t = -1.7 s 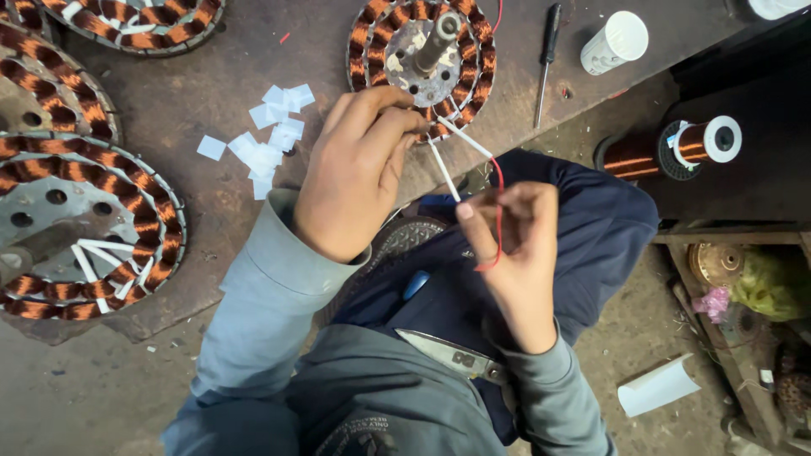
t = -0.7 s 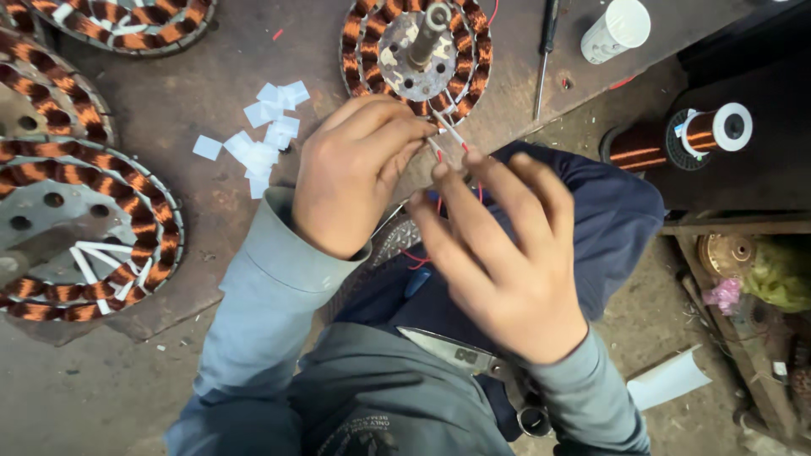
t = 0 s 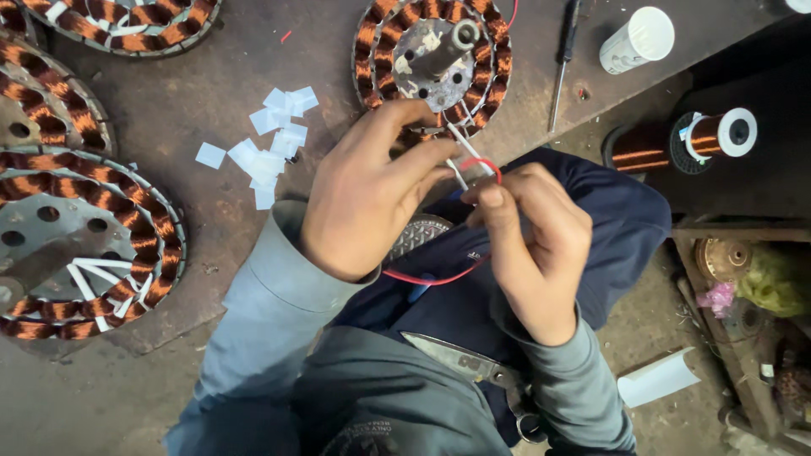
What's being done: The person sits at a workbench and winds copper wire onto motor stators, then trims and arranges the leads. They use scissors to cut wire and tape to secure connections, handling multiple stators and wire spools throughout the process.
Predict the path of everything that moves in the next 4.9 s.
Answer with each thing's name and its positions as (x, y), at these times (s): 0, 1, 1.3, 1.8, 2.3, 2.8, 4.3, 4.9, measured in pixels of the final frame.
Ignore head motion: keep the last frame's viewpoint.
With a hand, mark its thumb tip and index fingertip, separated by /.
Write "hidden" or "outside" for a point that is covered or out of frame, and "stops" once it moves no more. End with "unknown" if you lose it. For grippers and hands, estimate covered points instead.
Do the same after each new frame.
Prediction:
copper-wound stator with steel shaft: (432, 66) (425, 73) (426, 75) (423, 70) (406, 66) (391, 77) (417, 120) (428, 125)
black-handled screwdriver: (564, 61) (564, 61) (564, 61) (564, 61) (564, 61) (564, 61) (564, 61) (533, 130)
red lead wire with white sleeve: (471, 193) (441, 204) (446, 186) (447, 178) (438, 167) (426, 169) (431, 210) (429, 194)
left hand: (442, 175)/(446, 139) (412, 162)/(425, 106) (397, 171)/(425, 102) (400, 177)/(427, 101) (401, 176)/(412, 94) (408, 167)/(399, 98) (384, 176)/(384, 133) unknown
right hand: (493, 185)/(482, 191) (443, 210)/(462, 214) (442, 202)/(461, 204) (432, 204)/(452, 203) (427, 206)/(442, 207) (422, 203)/(438, 200) (574, 206)/(589, 189) (640, 72)/(643, 77)

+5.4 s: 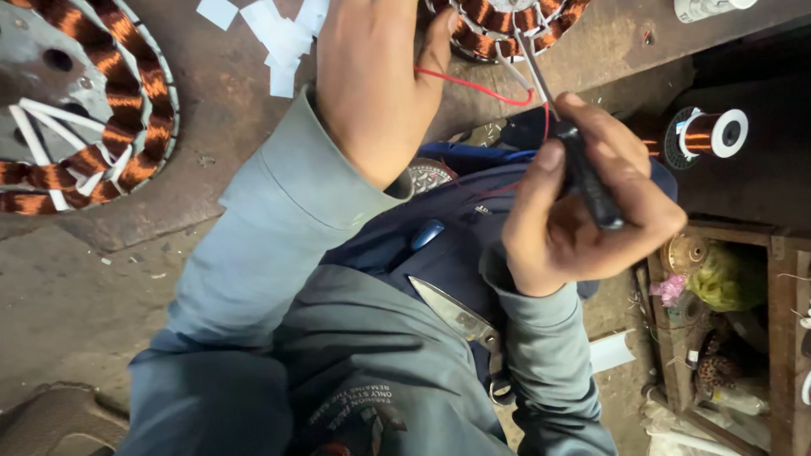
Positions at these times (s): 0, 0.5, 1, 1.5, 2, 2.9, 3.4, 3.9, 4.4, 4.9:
copper-wound stator with steel shaft: (509, 15) (502, 1) (504, 1) outside outside outside outside outside outside outside
black-handled screwdriver: (565, 130) (545, 118) (520, 137) (521, 109) (700, 70) hidden hidden hidden outside outside
red lead wire with white sleeve: (479, 87) (475, 95) (471, 101) (474, 79) (474, 86) (470, 72) (522, 54) (507, 112) (517, 115) (558, 31)
red lead wire with white sleeve: (546, 127) (546, 127) (546, 127) (546, 127) (546, 127) (546, 127) (546, 127) (546, 127) (651, 77) (598, 55)
left hand: (444, 20)/outside (436, 23)/outside (443, 19)/outside (449, 19)/(463, 3) (440, 25)/(463, 6) (447, 21)/outside (465, 12)/outside (533, 27)/outside (539, 36)/outside (539, 8)/outside
right hand: (559, 133)/(616, 154) (533, 121)/(575, 136) (505, 134)/(546, 143) (510, 108)/(550, 116) (688, 60)/(715, 62) (515, 91)/(534, 63) (527, 108)/(536, 124) (507, 124)/(518, 124) (553, 96)/(604, 65) (527, 103)/(551, 62)

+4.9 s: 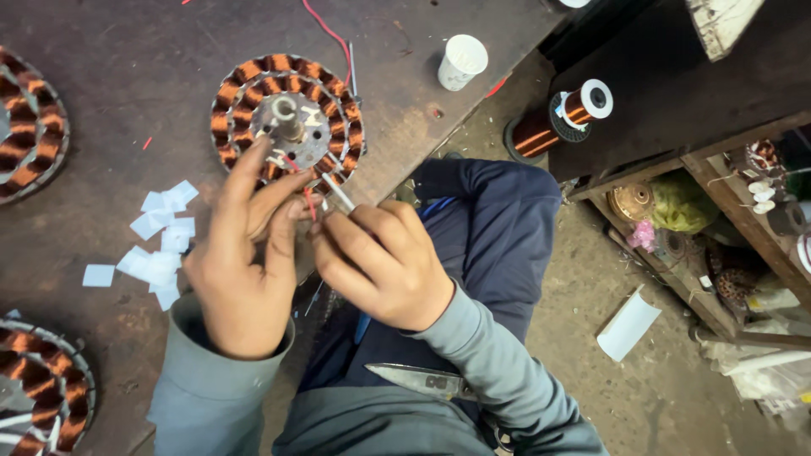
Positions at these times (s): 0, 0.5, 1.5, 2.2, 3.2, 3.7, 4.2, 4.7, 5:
copper-wound stator with steel shaft: (288, 128) (266, 141) (275, 139) (280, 138) (282, 147) (280, 145) (270, 146) (270, 131) (272, 138)
red lead wire with white sleeve: (312, 209) (313, 230) (334, 264) (335, 258) (324, 266) (321, 273) (283, 171) (291, 156) (283, 158)
left hand: (289, 205)/(258, 143) (268, 203)/(252, 166) (276, 203)/(268, 171) (282, 204)/(274, 174) (291, 207)/(261, 148) (282, 195)/(266, 154) (263, 177)/(244, 173) (270, 173)/(249, 173) (267, 207)/(244, 175)
right hand: (334, 252)/(317, 233) (331, 252)/(325, 246) (349, 223)/(347, 220) (354, 224)/(353, 221) (329, 239)/(325, 230) (327, 247)/(317, 233) (334, 144)/(317, 125) (305, 170)/(307, 147) (301, 163)/(308, 149)

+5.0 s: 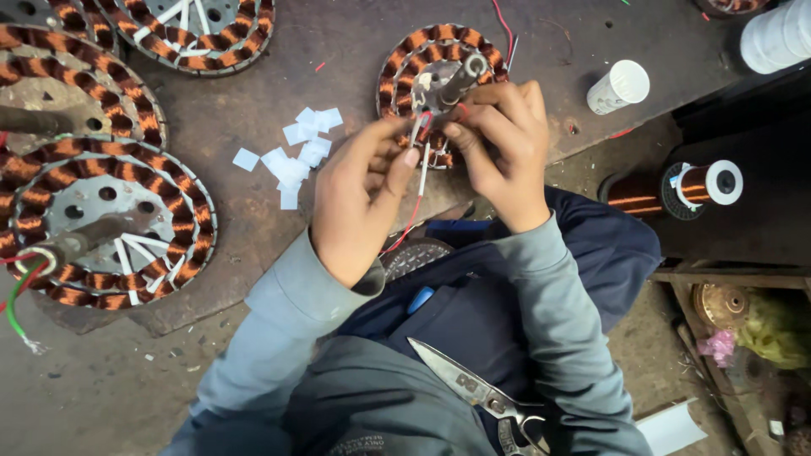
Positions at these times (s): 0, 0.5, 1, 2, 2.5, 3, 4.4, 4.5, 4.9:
copper-wound stator with steel shaft: (441, 92) (453, 100) (456, 101) (461, 101) (459, 103) (460, 95) (460, 104) stops
red lead wire with white sleeve: (437, 114) (454, 126) (491, 122) (499, 120) (495, 123) (493, 119) (493, 129) (494, 130) (511, 121)
left hand: (411, 148)/(402, 116) (414, 140)/(403, 137) (402, 127)/(385, 134) (413, 124)/(392, 122) (409, 113)/(387, 115) (411, 95)/(390, 104) (397, 102)/(387, 102) (398, 104)/(386, 102) (407, 110)/(384, 107)
right hand: (444, 126)/(458, 115) (484, 125)/(492, 130) (536, 125)/(528, 132) (545, 123)/(537, 127) (543, 122)/(535, 132) (543, 115)/(535, 125) (540, 122)/(531, 133) (541, 122)/(532, 133) (561, 128)/(544, 133)

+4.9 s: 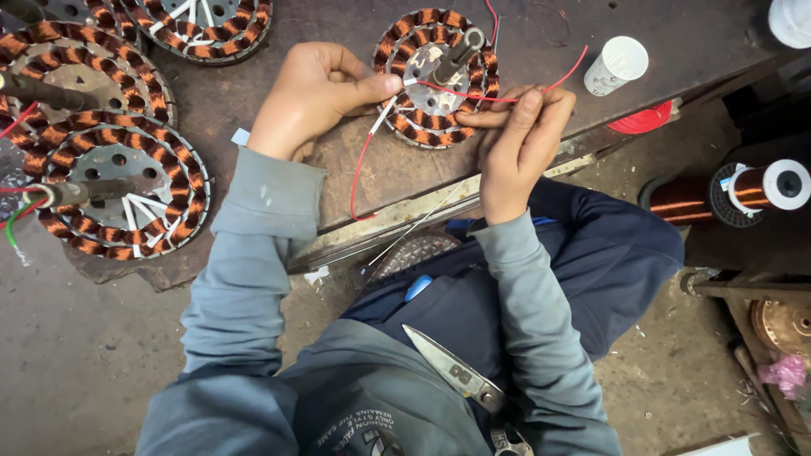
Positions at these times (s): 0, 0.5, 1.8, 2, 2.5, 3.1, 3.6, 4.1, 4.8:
copper-wound stator with steel shaft: (436, 79) (436, 79) (425, 82) (428, 81) (423, 82) (417, 78) stops
red lead wire with white sleeve: (498, 99) (512, 96) (524, 57) stops
red lead wire with white sleeve: (357, 172) (357, 172) (443, 210) (454, 161) (475, 198) (422, 206) (405, 197) (401, 182) (441, 187)
left hand: (391, 87)/(373, 87) (375, 74)/(368, 62) (399, 121)/(364, 53) (400, 126)/(363, 56) stops
right hand: (534, 95)/(521, 103) (553, 99)/(542, 93) (436, 193)/(428, 163) (468, 150)/(474, 129) (484, 182)/(493, 196) (425, 194)/(433, 215) (406, 187)/(410, 204) (404, 175)/(412, 192) (438, 169)/(431, 185)

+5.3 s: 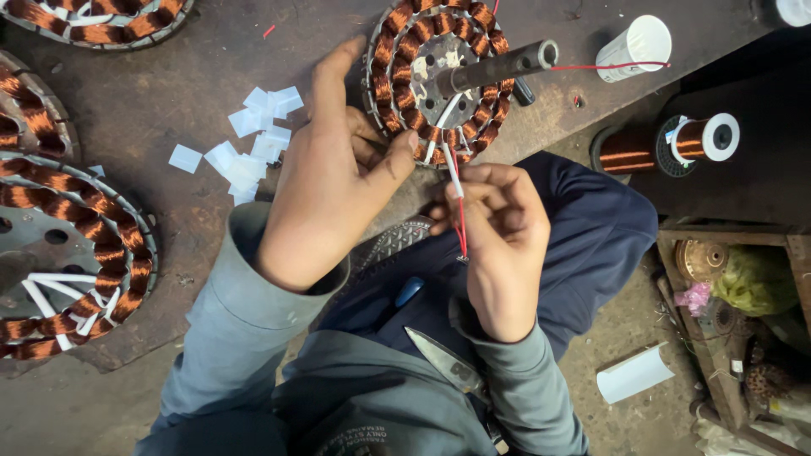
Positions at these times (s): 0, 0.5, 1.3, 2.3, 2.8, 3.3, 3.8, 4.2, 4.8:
copper-wound stator with steel shaft: (438, 80) (441, 79) (445, 70) (449, 67) (451, 74) (454, 77) (440, 77) (438, 70) (439, 65)
red lead wire with white sleeve: (463, 234) (515, 222) (508, 210) (502, 208) (487, 212) (463, 199) (443, 202) (443, 199) (467, 94)
left hand: (410, 142)/(353, 43) (413, 143)/(353, 44) (413, 137)/(353, 39) (410, 133)/(362, 23) (406, 131)/(367, 4) (427, 166)/(452, 134) (405, 152)/(417, 125) (420, 165)/(435, 138) (447, 208)/(457, 165)
right hand: (460, 191)/(467, 172) (495, 169)/(481, 153) (500, 196)/(500, 163) (495, 179)/(502, 140) (510, 185)/(523, 175) (497, 130)/(467, 114) (483, 136)/(472, 117) (490, 125)/(503, 99) (512, 77)/(543, 75)

